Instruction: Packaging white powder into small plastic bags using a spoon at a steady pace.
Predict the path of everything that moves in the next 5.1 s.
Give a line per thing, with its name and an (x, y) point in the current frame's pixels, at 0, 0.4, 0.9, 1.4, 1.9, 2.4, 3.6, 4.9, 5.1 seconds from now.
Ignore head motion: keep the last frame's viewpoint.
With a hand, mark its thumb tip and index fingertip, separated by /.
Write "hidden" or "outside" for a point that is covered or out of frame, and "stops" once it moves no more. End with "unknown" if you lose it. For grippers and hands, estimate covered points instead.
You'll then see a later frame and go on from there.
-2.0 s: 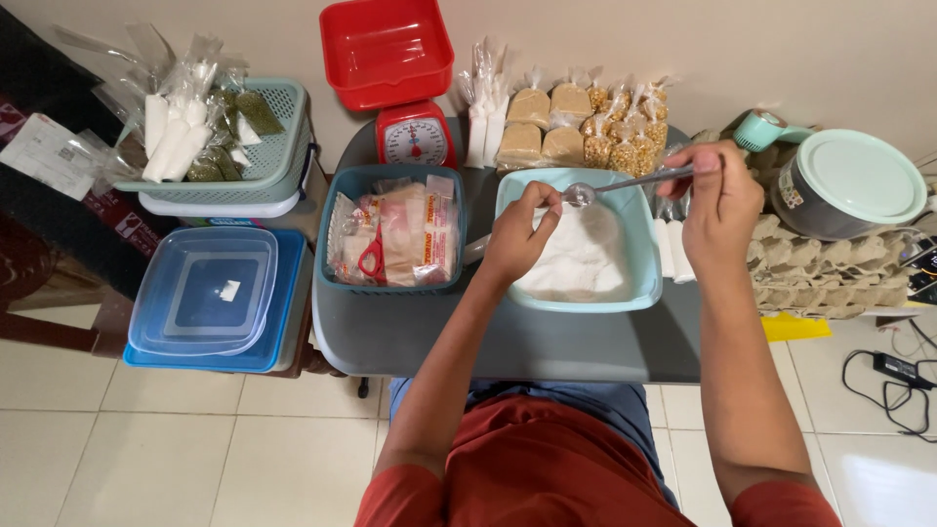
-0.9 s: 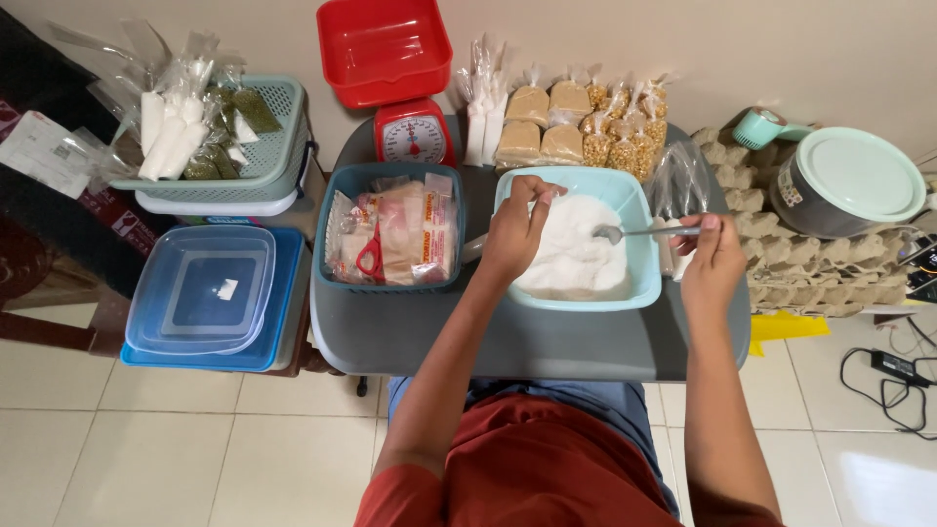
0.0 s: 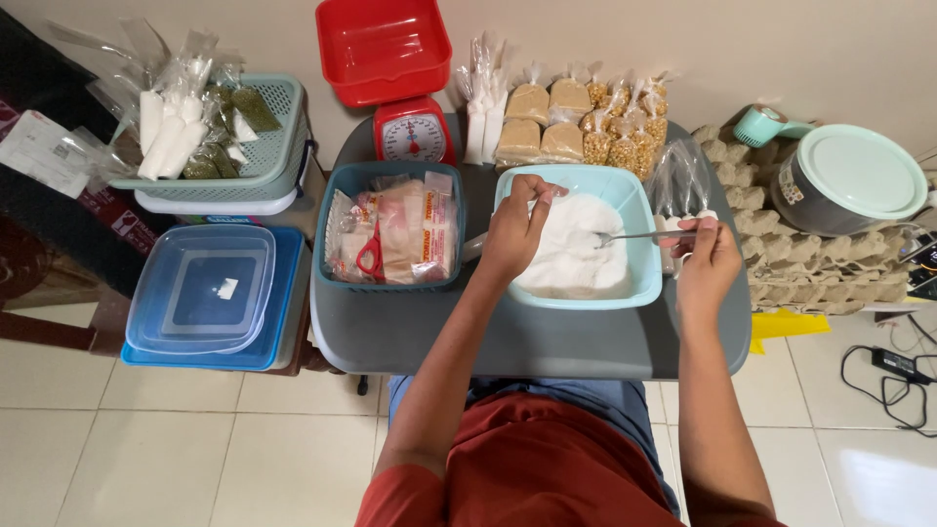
long metal spoon: (647, 236) (645, 233) (673, 207) (652, 199) (641, 190) (632, 177) (643, 200) (645, 209) (644, 208)
narrow clear plastic bag: (515, 218) (517, 220) (519, 223) (518, 223) (518, 224) (517, 222) (518, 221) (490, 192) (483, 197)
left hand: (549, 193)/(549, 193) (552, 195)/(551, 195) (558, 202)/(554, 206) (561, 205)/(556, 207) (560, 208)/(557, 205) (556, 206)/(553, 201) (557, 204)/(552, 210) (487, 147)/(496, 148) (465, 147)/(477, 148)
right hand: (715, 219)/(684, 227) (728, 227)/(695, 228) (775, 203)/(737, 204) (751, 180)/(714, 187) (735, 158)/(697, 168) (717, 145)/(673, 163) (718, 195)/(685, 193) (746, 214)/(710, 208) (745, 214)/(709, 207)

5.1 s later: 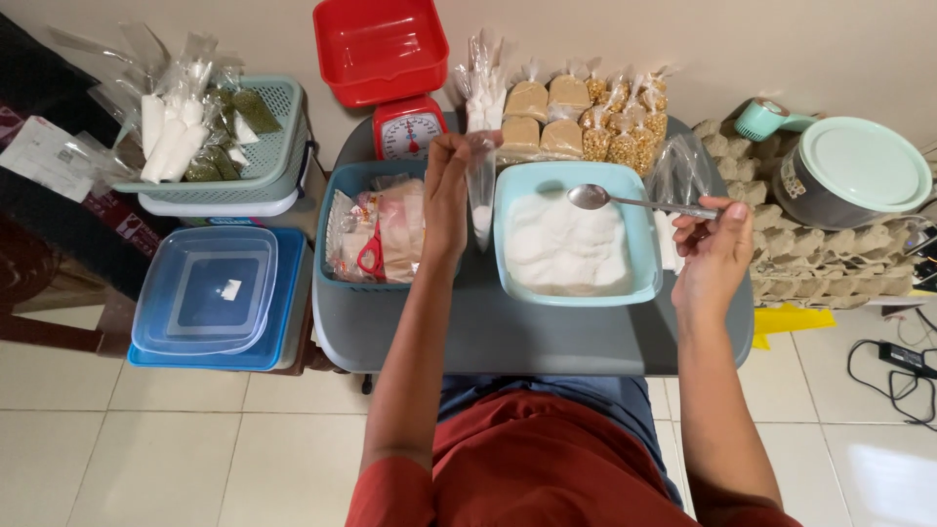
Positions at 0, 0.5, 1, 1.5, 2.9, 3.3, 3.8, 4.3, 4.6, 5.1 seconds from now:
long metal spoon: (644, 203) (650, 213) (633, 227) (615, 227) (673, 213) (675, 204) (672, 212) (657, 208) (648, 200) (653, 183)
narrow clear plastic bag: (482, 195) (488, 186) (516, 209) (520, 209) stops
left hand: (463, 145)/(475, 146) (480, 151)/(492, 152) (563, 201)/(559, 198) (560, 201)/(557, 198) (568, 209)/(566, 205) stops
right hand: (746, 208)/(709, 202) (737, 206)/(699, 210) (695, 213)/(663, 223) (666, 219)/(644, 222) (768, 211)/(730, 208) (775, 198)/(735, 196) (771, 203)/(731, 202) (754, 190)/(716, 192) (742, 174)/(703, 181) (736, 145)/(695, 162)

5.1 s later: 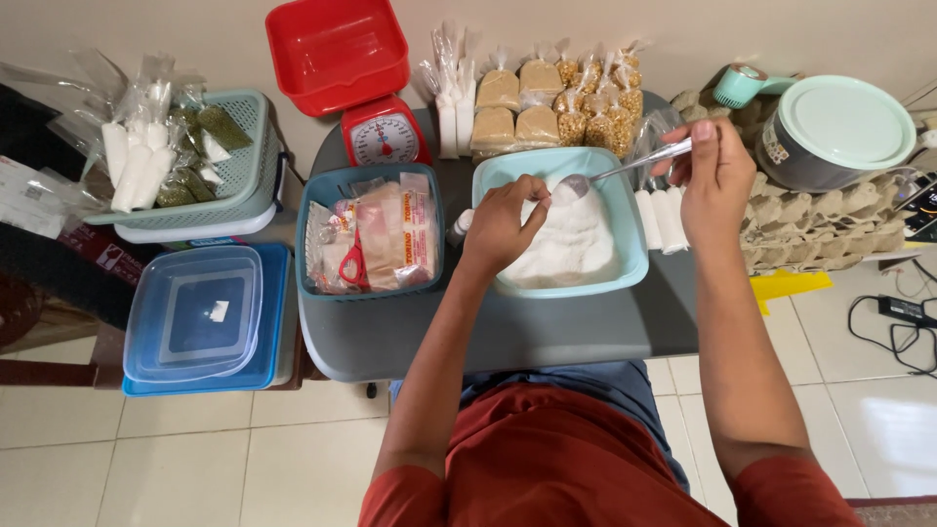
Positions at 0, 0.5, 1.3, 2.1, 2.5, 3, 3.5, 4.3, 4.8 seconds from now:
long metal spoon: (625, 165) (621, 163) (641, 182) (606, 193) (605, 194) (654, 178) (629, 174) (613, 156) (612, 137)
left hand: (546, 207)/(542, 201) (542, 197)/(537, 194) (511, 178)/(511, 187) (520, 182)/(521, 184) (532, 184)/(530, 180) (531, 191)/(528, 190) (540, 194)/(535, 190) (541, 197)/(533, 192) (536, 185)/(532, 184)
right hand: (705, 119)/(666, 140) (707, 125)/(665, 144) (730, 155)/(695, 165) (662, 177)/(634, 187) (678, 183)/(646, 186) (752, 165)/(713, 167) (733, 145)/(694, 151) (692, 98)/(652, 125) (690, 77)/(656, 106)

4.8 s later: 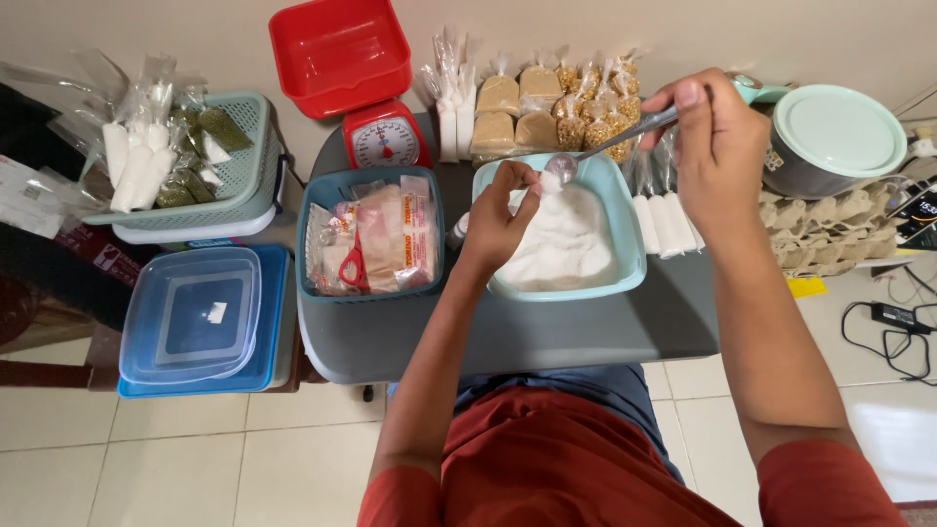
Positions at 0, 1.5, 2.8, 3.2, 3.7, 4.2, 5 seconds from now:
long metal spoon: (613, 141) (600, 196) stops
narrow clear plastic bag: (501, 203) (468, 190) (460, 192) (461, 201) (477, 207) (536, 213) (522, 209)
left hand: (536, 188)/(532, 187) (480, 144)/(483, 146) (480, 208)/(465, 171) (473, 223)/(461, 207) (487, 169)/(465, 174) (538, 169)/(558, 184) (494, 166)/(520, 193)
right hand: (690, 83)/(656, 111) (622, 140)/(632, 122) (477, 142)/(480, 140) (475, 148)/(476, 141) (509, 194)/(511, 173) (539, 244)/(526, 229) (558, 239)/(547, 222)

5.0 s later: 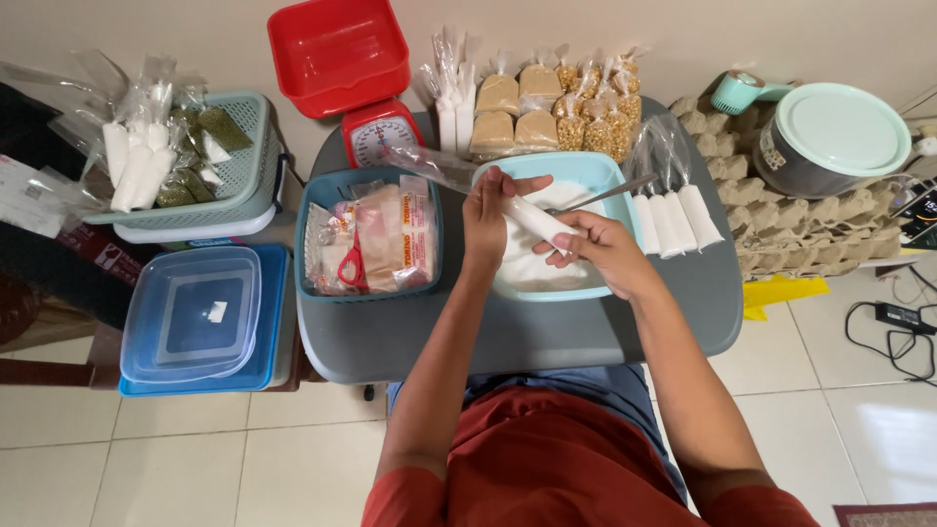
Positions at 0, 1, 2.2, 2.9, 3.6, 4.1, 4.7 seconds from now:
narrow clear plastic bag: (520, 209) (525, 210) (513, 194) (562, 206) (553, 213) (546, 208) (546, 208)
left hand: (492, 167)/(518, 194) (503, 169)/(530, 194) (506, 142)/(549, 132) (575, 197)/(587, 160) (545, 162)/(578, 206) (518, 172)/(558, 162) (525, 174)/(557, 184)
right hand: (556, 240)/(546, 223) (561, 231)/(551, 227) (558, 239)/(549, 199) (574, 228)/(555, 231) (575, 216)/(554, 229) (555, 232)/(566, 206) (559, 230)/(569, 207)

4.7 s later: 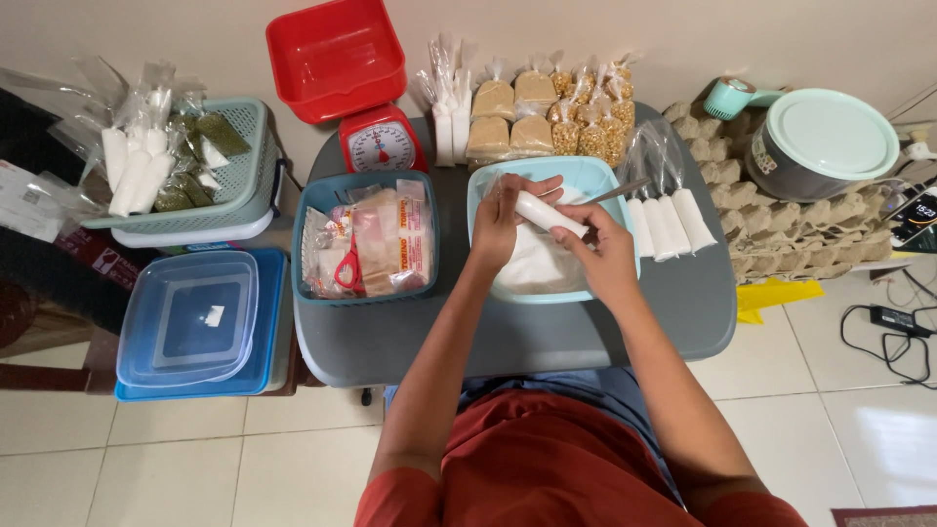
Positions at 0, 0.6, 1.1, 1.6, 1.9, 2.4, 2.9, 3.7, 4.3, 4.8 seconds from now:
left hand: (519, 177)/(551, 188) (498, 172)/(527, 190) (500, 175)/(538, 176) (500, 174)/(532, 187) (493, 171)/(526, 190) (494, 171)/(527, 188) (500, 172)/(533, 190) (533, 183)/(559, 197) (538, 182)/(569, 202) (524, 178)/(562, 180)
right hand: (554, 232)/(563, 210) (586, 207)/(557, 206) (565, 222)/(559, 205) (554, 240)/(567, 209) (553, 242)/(573, 190) (571, 215)/(573, 218) (566, 221)/(570, 213) (569, 216)/(570, 211) (571, 208)/(555, 217) (555, 236)/(561, 207)

